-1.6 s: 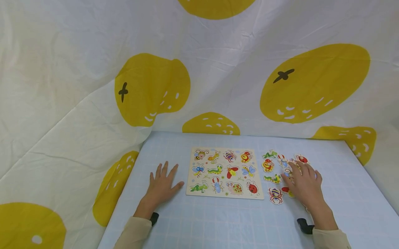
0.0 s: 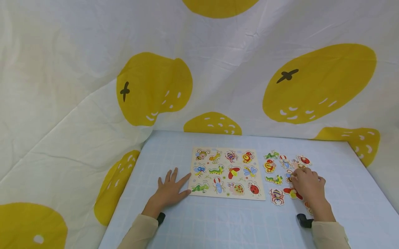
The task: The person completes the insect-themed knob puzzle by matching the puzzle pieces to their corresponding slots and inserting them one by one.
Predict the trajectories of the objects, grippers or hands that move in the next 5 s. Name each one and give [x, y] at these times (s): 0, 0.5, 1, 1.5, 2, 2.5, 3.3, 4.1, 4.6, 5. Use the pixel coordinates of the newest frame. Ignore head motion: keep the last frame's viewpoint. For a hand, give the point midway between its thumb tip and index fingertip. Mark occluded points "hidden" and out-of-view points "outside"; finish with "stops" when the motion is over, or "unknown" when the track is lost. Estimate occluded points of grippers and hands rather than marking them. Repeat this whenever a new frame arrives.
bee puzzle piece: [291, 178] [290, 178] [289, 177] [282, 175] [268, 170] [252, 167] [231, 166] [215, 160] [206, 157] [201, 155]
right hand: [294, 180] [295, 180] [293, 180] [286, 177] [272, 171] [256, 167] [233, 166] [217, 162] [209, 155] [204, 153]

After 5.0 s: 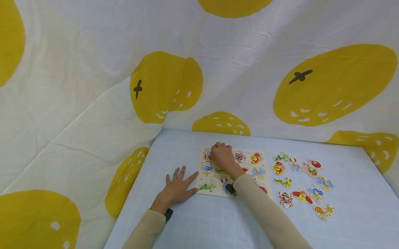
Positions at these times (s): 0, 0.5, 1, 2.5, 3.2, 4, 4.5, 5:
right hand: [212, 152] [209, 152] [207, 151] [212, 152] [228, 152] [248, 159] [266, 168] [285, 176]

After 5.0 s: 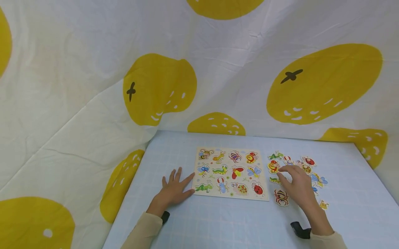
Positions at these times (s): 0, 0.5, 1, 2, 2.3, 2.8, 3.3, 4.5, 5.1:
orange ant puzzle piece: [323, 205] [323, 205] [323, 205] [316, 208] [316, 208] [313, 205] [295, 193] [253, 168] [234, 160]
right hand: [280, 174] [304, 189] [320, 200] [320, 213] [319, 213] [317, 208] [296, 196] [252, 169] [233, 162]

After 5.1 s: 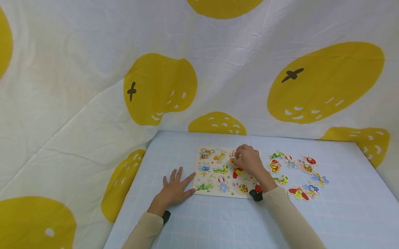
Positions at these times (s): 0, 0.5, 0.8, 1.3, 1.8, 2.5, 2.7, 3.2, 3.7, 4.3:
orange ant puzzle piece: [235, 160] [222, 158] stops
right hand: [234, 161] [225, 159] [222, 159] [220, 159] [219, 159] [219, 160] [218, 160] [219, 158] [230, 152] [245, 155]

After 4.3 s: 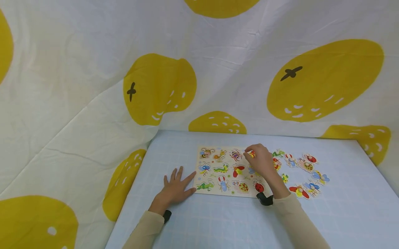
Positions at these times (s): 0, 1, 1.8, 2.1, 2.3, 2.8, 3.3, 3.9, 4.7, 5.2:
striped spider puzzle piece: [283, 194] [283, 194] [283, 194] [283, 194] [283, 194] [283, 194] [282, 194] [282, 194] [280, 192] [275, 184]
right hand: [245, 154] [274, 161] [290, 169] [294, 172] [295, 177] [286, 189] [284, 196] [283, 199] [282, 196] [277, 187]

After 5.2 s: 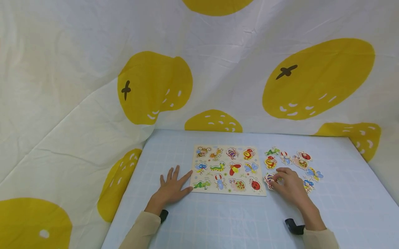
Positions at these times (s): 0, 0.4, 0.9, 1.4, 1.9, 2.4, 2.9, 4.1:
striped spider puzzle piece: [271, 181] [262, 173] [250, 161] [242, 153] [233, 152] stops
right hand: [273, 185] [263, 176] [251, 163] [241, 155] [234, 153] stops

